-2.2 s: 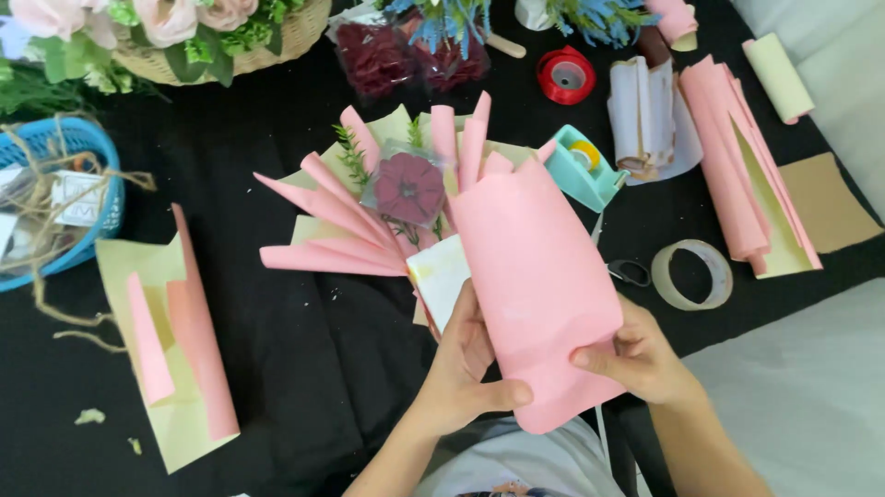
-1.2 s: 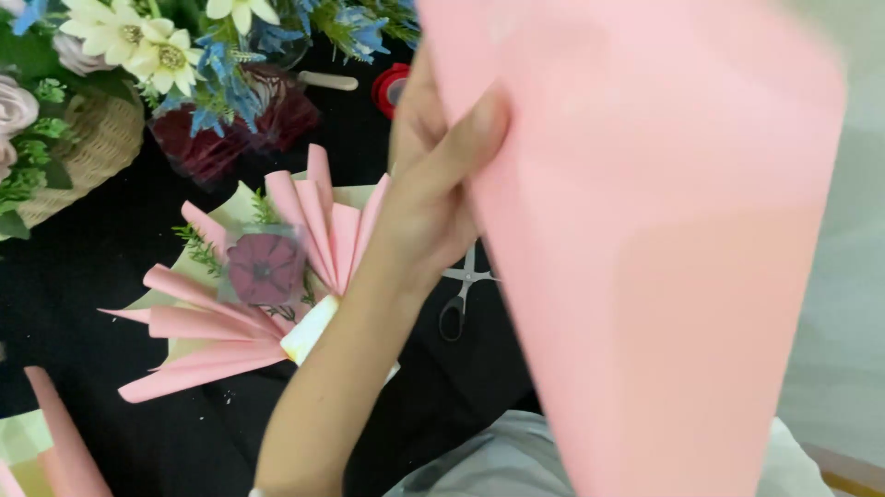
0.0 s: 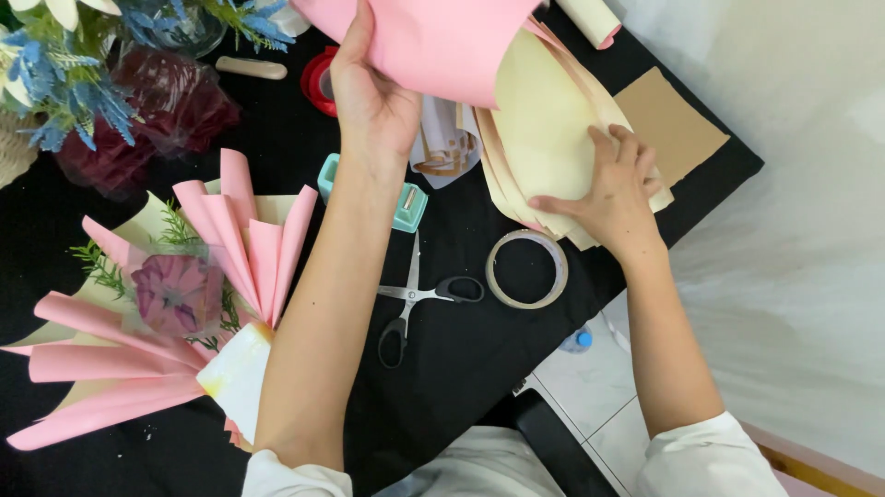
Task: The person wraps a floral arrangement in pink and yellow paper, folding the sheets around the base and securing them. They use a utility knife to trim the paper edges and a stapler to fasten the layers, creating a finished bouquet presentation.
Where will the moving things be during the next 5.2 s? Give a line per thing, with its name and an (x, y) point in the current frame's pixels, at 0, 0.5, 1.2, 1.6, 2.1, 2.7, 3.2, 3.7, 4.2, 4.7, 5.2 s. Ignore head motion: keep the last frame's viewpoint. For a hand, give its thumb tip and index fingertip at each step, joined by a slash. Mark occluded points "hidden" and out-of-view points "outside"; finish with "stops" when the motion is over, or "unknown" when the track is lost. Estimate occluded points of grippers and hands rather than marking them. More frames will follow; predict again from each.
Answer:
large pink wrapping sheet with uneven edge: (429, 39) (454, 54) (556, 71) (494, 79) (479, 93) (482, 91) (486, 98) (511, 128) (551, 114) hidden hidden
pink and yellow rectangular paper sheet: hidden hidden hidden hidden hidden hidden hidden (581, 90) (699, 113) (388, 287) outside
stack of curled pink and yellow wrapping papers: (560, 138) (569, 151) (586, 187) (586, 156) (572, 129) (572, 122) (571, 120) (556, 177) stops
left hand: (366, 5)/outside (403, 15)/(414, 3) (489, 42)/(519, 20) (452, 66)/(477, 47) (435, 82)/(457, 64) (436, 81)/(456, 64) (447, 80)/(463, 66) (519, 95)/(497, 91) (588, 76)/(581, 149) (401, 383)/(381, 287) outside
right hand: (531, 203)/(591, 131) (610, 132)/(611, 113) (542, 168)/(557, 136) (526, 188)/(563, 138) (523, 186)/(565, 143) (527, 182)/(554, 161) (571, 178)/(584, 164) (628, 132)/(623, 147) (705, 161)/(735, 205) (379, 459)/(374, 395) outside/(303, 464)

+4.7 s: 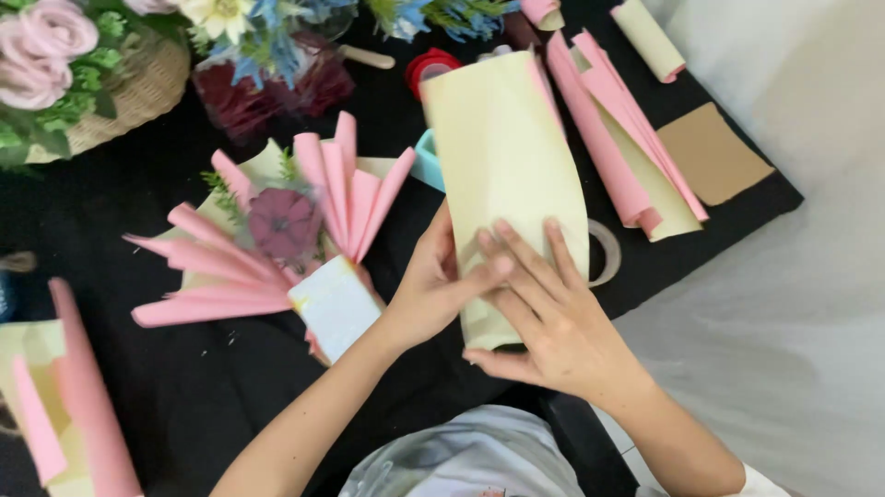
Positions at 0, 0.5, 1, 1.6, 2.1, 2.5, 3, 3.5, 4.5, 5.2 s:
pink and yellow rectangular paper sheet: (506, 193) (331, 382) (308, 428) (233, 285) (279, 280) (257, 269) (250, 271) (229, 314) (260, 335) (248, 344)
left hand: (507, 266)/(494, 200) (304, 431)/(308, 414) (230, 405)/(255, 398) (178, 254)/(158, 214) (211, 251)/(194, 227) (206, 253)/(187, 237) (211, 273)/(179, 234) (179, 287)/(175, 267) (242, 255)/(237, 286) (212, 321)/(182, 353)
right hand: (468, 338)/(479, 277) (384, 398)/(379, 362) (346, 351)/(349, 368) (289, 222)/(292, 239) (345, 207)/(332, 211) (288, 264)/(293, 187) (290, 271)/(291, 189) (265, 307)/(259, 221) (256, 335)/(251, 197) (249, 363)/(234, 250)

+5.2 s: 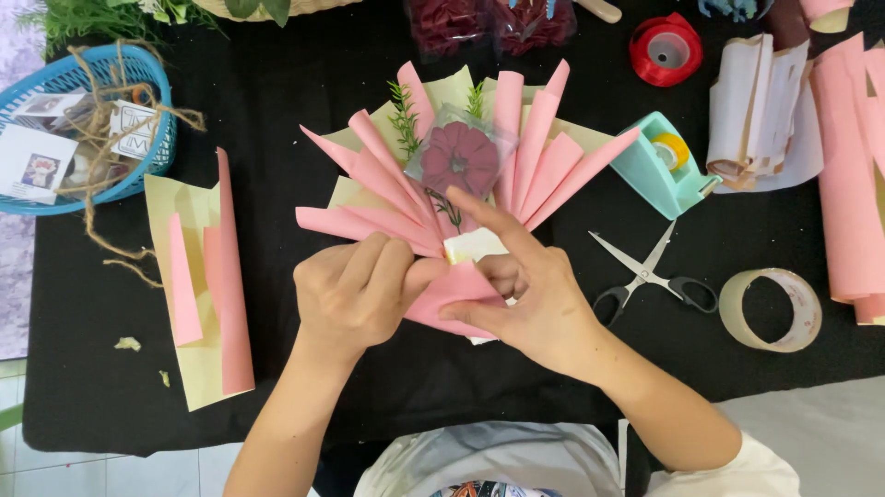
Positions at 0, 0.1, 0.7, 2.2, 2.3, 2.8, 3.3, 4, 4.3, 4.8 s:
pink and yellow rectangular paper sheet: (454, 294) (446, 299) (446, 315) (404, 381) (403, 389) (388, 394) (346, 413) (353, 363) (347, 350) (361, 354)
folding knife with beige handle: (600, 8) (600, 8) (600, 8) (600, 8) (600, 8) (600, 8) (600, 8) (617, 31) (625, 42) (640, 63)
left hand: (436, 260)/(383, 280) (414, 278)/(367, 278) (204, 327)/(282, 312) (383, 401)/(380, 417) (379, 404)/(377, 420) (356, 411)/(353, 415) (306, 397)/(330, 374) (341, 323)/(358, 291) (423, 353)/(384, 296) (417, 360)/(414, 320)
right hand: (441, 312)/(462, 185) (442, 313)/(464, 192) (482, 318)/(533, 196) (486, 386)/(480, 378) (494, 386)/(488, 379) (528, 330)/(527, 302) (493, 317)/(503, 245) (594, 14)/outside (596, 20)/outside (655, 74)/(629, 55)

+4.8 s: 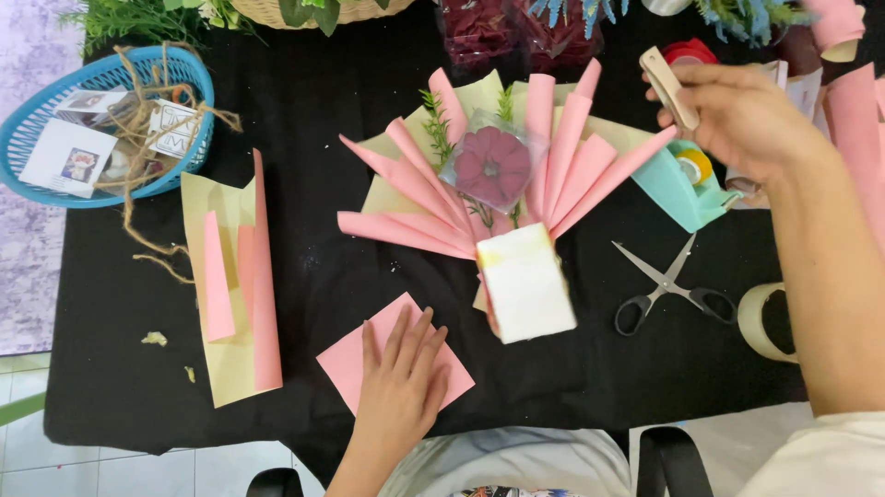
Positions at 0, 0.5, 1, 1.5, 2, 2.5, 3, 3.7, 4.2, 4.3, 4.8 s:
pink and yellow rectangular paper sheet: (396, 359) (393, 358) (371, 366) (371, 366) (371, 366) (371, 366) (371, 366) (387, 360) (386, 368) (389, 369) (393, 363)
folding knife with beige handle: (668, 88) (619, 262) (494, 354) (475, 370) (516, 355) (520, 372) (470, 331) (513, 398) (504, 407) (501, 405) (488, 383)
left hand: (444, 367)/(442, 328) (446, 366)/(429, 314) (484, 365)/(483, 369) (466, 360)/(456, 365) (496, 381)/(474, 318) (509, 378)/(476, 315) (416, 354)/(421, 326) (477, 410)/(447, 331) (450, 404)/(446, 337) (449, 409)/(448, 338) (428, 395)/(453, 362)
right hand: (681, 99)/(656, 80) (607, 283)/(613, 261) (513, 383)/(505, 341) (528, 402)/(495, 356) (559, 393)/(528, 336) (568, 406)/(535, 347) (504, 376)/(493, 339) (559, 432)/(541, 394) (547, 440)/(530, 403) (541, 439)/(526, 401) (525, 416)/(516, 375)

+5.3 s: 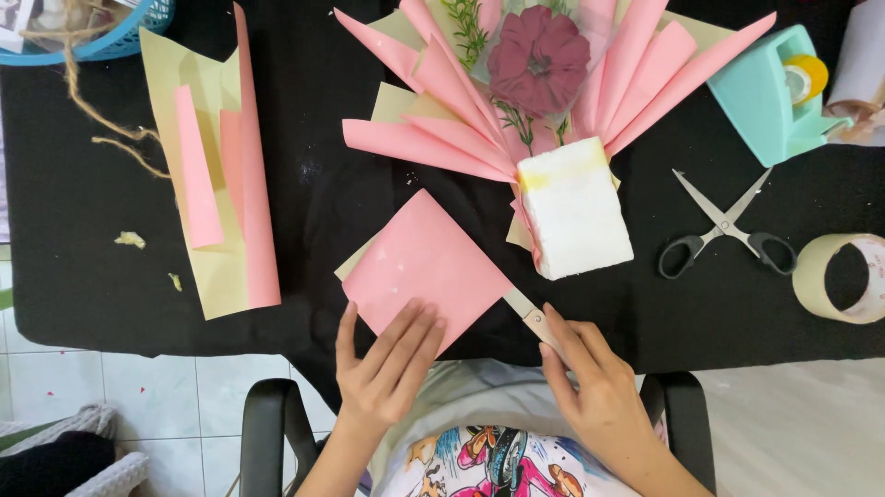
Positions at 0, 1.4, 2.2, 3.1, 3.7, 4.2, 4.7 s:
pink and yellow rectangular paper sheet: (423, 276) (415, 262) (418, 288) (415, 288) (426, 312) stops
folding knife with beige handle: (534, 319) (517, 307) (523, 325) (532, 320) (531, 350) (523, 344) (515, 330)
left hand: (429, 338)/(442, 322) (487, 256)/(429, 196) (490, 285)/(430, 225) (497, 283)/(417, 222) (511, 326)/(440, 248) (502, 302)/(441, 241) (503, 302)/(441, 240)
right hand: (548, 350)/(545, 308) (527, 338)/(529, 295) (531, 345)/(532, 312) (542, 339)/(543, 308) (537, 370)/(542, 337) (531, 363)/(533, 331) (526, 348)/(524, 319)

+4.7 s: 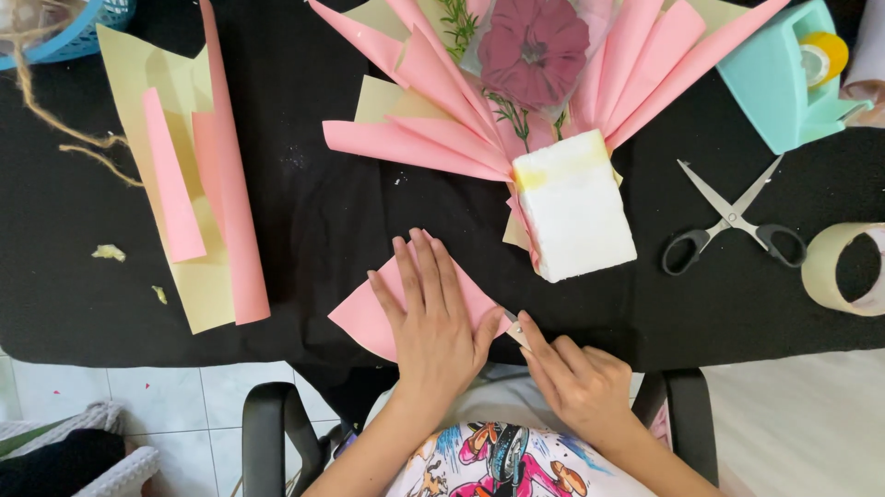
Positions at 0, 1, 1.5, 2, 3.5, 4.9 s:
pink and yellow rectangular paper sheet: (419, 313) (418, 306) (416, 305) (416, 305) (419, 303) (355, 248)
folding knife with beige handle: (516, 331) (504, 300) (489, 281) (480, 265) (626, 297) outside
left hand: (503, 304)/(437, 242) (514, 313)/(436, 240) (517, 315)/(432, 239) (517, 316)/(434, 240) (555, 376)/(572, 323) (299, 257)/(294, 248)
right hand: (528, 350)/(525, 320) (520, 325)/(514, 290) (507, 308)/(502, 271) (500, 293)/(492, 257) (635, 299)/(591, 292) (655, 202)/(695, 150)

